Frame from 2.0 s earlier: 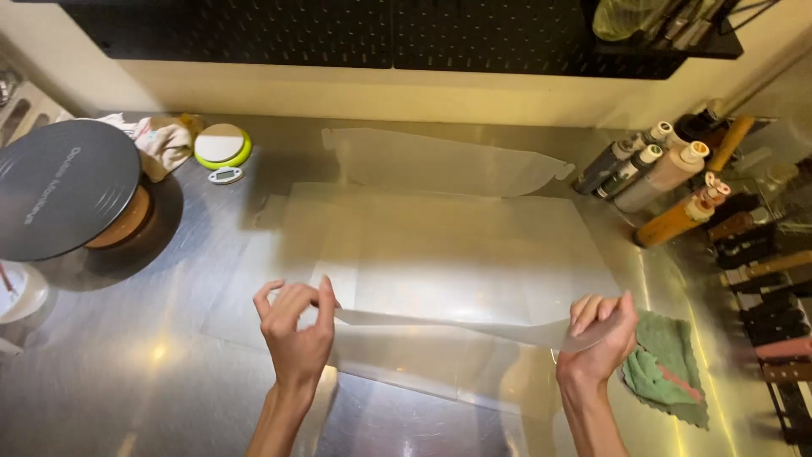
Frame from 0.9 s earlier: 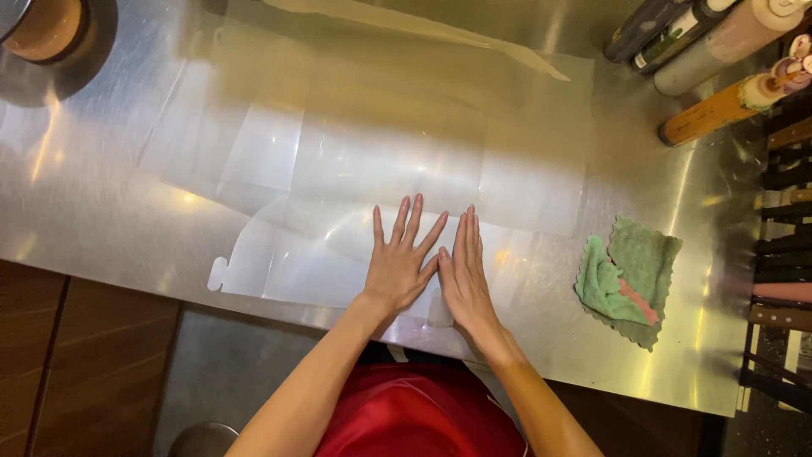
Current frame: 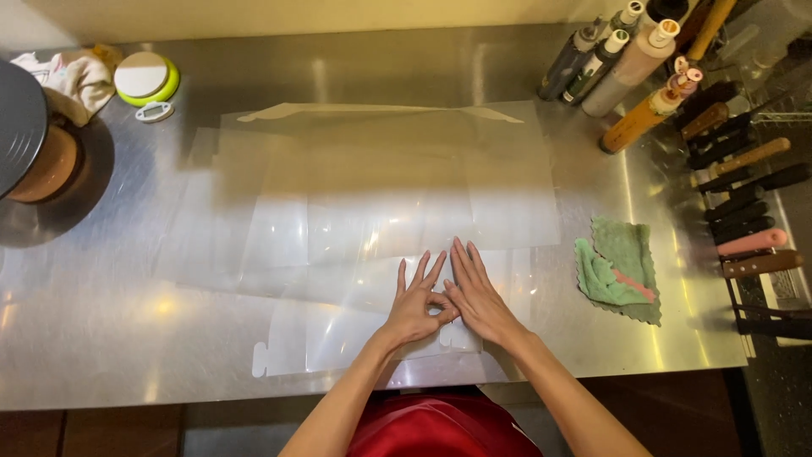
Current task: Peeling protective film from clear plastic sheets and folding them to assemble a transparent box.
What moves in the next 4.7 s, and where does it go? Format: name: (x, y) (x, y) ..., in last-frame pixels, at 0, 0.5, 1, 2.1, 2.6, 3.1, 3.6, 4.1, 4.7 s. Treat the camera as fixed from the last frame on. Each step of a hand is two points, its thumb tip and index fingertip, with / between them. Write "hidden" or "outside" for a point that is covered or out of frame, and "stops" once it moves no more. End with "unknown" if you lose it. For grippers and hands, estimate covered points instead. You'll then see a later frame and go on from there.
left hand: (459, 314)/(460, 312) (470, 319)/(467, 315) (473, 292)/(464, 309) (475, 296)/(469, 301) (468, 301)/(466, 314) (479, 301)/(459, 319) (481, 289)/(460, 318) (487, 286)/(465, 319) (490, 299)/(460, 321)
right hand: (445, 284)/(449, 248) (464, 265)/(479, 258) (452, 270)/(476, 278) (465, 273)/(487, 288) (465, 283)/(488, 297) (465, 289)/(489, 305) (474, 300)/(491, 324) (470, 317)/(492, 336) (470, 335)/(487, 340)

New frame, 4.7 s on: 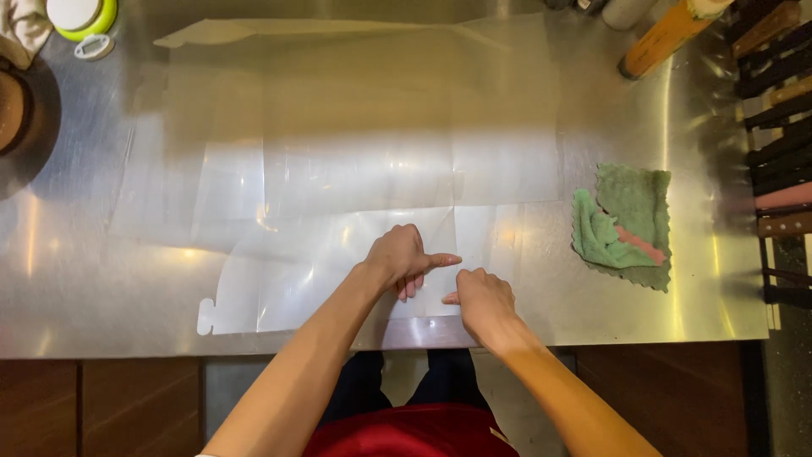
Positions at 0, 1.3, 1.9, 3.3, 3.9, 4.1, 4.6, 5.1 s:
clear plastic box sheet with handle flaps: (362, 163) (296, 167) (278, 170) (289, 173) (299, 173) (298, 173) (287, 174) (301, 180)
left hand: (458, 261)/(421, 285) (270, 302)/(241, 256) (285, 294)/(239, 258) (219, 267)/(239, 257) (256, 264)/(239, 281) (259, 278)/(242, 299) (254, 310)/(237, 332) (254, 315)/(236, 324)
right hand: (445, 296)/(465, 301) (324, 259)/(355, 225) (244, 226)/(273, 236) (287, 231)/(297, 237) (271, 232)/(294, 239) (261, 235)/(289, 241) (264, 231)/(288, 242) (271, 273)/(301, 271)

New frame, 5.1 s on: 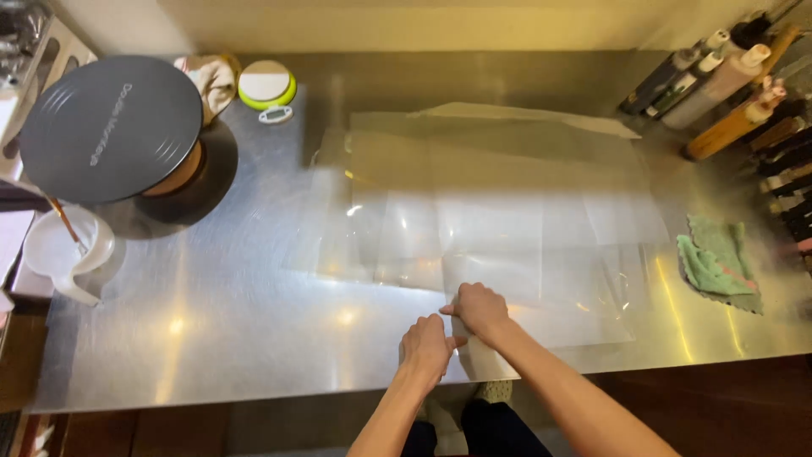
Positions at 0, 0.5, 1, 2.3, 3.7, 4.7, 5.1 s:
clear plastic box sheet with handle flaps: (495, 222) (495, 223) (523, 199) (532, 163) (505, 175) (499, 156) (505, 163)
left hand: (459, 340)/(444, 349) (462, 346)/(431, 341) (558, 211)/(534, 200) (582, 144)/(578, 112) (524, 160)/(517, 138) (548, 151)/(540, 124) (544, 153)/(540, 124)
right hand: (442, 308)/(467, 306) (535, 197)/(543, 210) (600, 205)/(608, 183) (661, 172)/(657, 163) (553, 144)/(538, 125) (537, 108)/(529, 103) (574, 138)/(576, 122)

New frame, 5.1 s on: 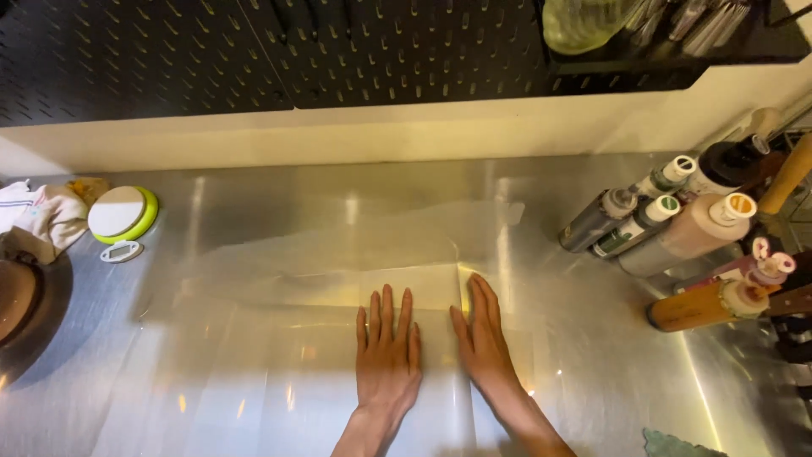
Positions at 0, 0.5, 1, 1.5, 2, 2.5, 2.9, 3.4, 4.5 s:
clear plastic box sheet with handle flaps: (349, 349) (355, 352) (343, 349) (341, 364) (344, 370) (350, 370) (353, 371) stops
left hand: (415, 330)/(407, 290) (471, 371)/(456, 319) (458, 384)/(448, 323) (461, 383)/(451, 329) (455, 380)/(453, 335) (469, 390)/(462, 344) (465, 388)/(459, 345) (456, 389)/(451, 344) (453, 392)/(450, 343)
right hand: (457, 311)/(472, 279) (460, 339)/(475, 277) (464, 394)/(475, 340) (435, 453)/(465, 364) outside/(469, 371) outside/(469, 371) (456, 450)/(469, 353) (469, 419)/(468, 328) (459, 381)/(472, 312)

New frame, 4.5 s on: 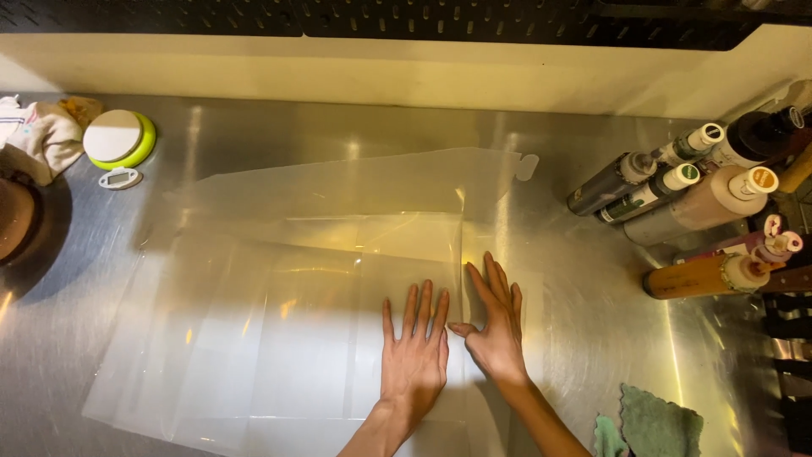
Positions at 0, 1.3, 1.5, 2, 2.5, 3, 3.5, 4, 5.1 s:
clear plastic box sheet with handle flaps: (355, 308) (360, 303) (361, 303) (363, 297) (363, 293) (369, 297) (334, 315) (314, 314) (352, 276)
left hand: (444, 336)/(447, 291) (446, 332)/(447, 286) (446, 330)/(447, 285) (449, 332)/(447, 284) (445, 323)/(444, 281) (435, 341)/(425, 289) (192, 338)/(168, 319) (171, 341)/(173, 313) (354, 335)/(354, 290)
right hand: (451, 327)/(470, 264) (451, 274)/(479, 211) (451, 267)/(476, 206) (451, 236)/(483, 180) (451, 213)/(501, 159) (450, 266)/(459, 230) (395, 275)/(378, 234) (343, 275)/(344, 222) (372, 215)/(353, 186)

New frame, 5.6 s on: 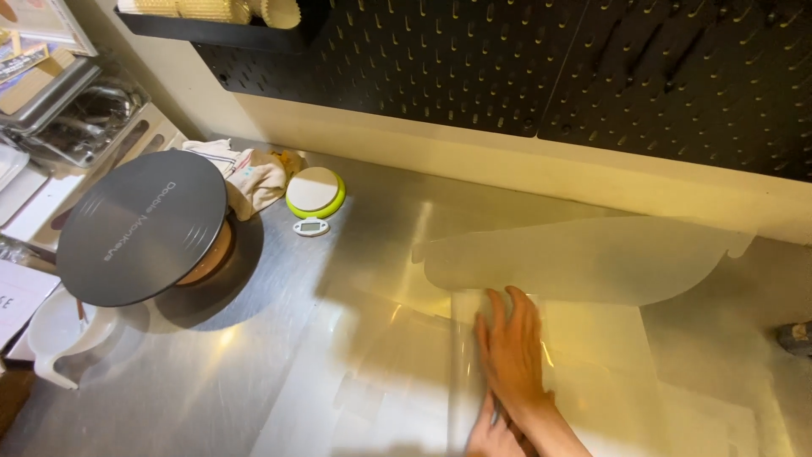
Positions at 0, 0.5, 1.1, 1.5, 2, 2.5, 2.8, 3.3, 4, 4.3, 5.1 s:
clear plastic box sheet with handle flaps: (539, 368) (535, 373) (535, 398) (535, 399) (510, 428) (477, 384) (527, 404) (558, 393) (578, 372) (575, 373) (501, 363)
left hand: (490, 389)/(520, 378) (487, 416)/(492, 411) (471, 380)/(460, 375) (468, 364)/(454, 372) (444, 384)/(422, 387) (438, 446)/(424, 445) outside/(478, 451) (544, 449)/(519, 456) (561, 446)/(535, 448) (569, 441)/(542, 444) (451, 412)/(438, 418)
right hand: (484, 315)/(492, 291) (472, 316)/(475, 294) (477, 321)/(480, 299) outside/(406, 439) outside outside outside outside outside outside/(588, 456) (553, 449)/(569, 450)

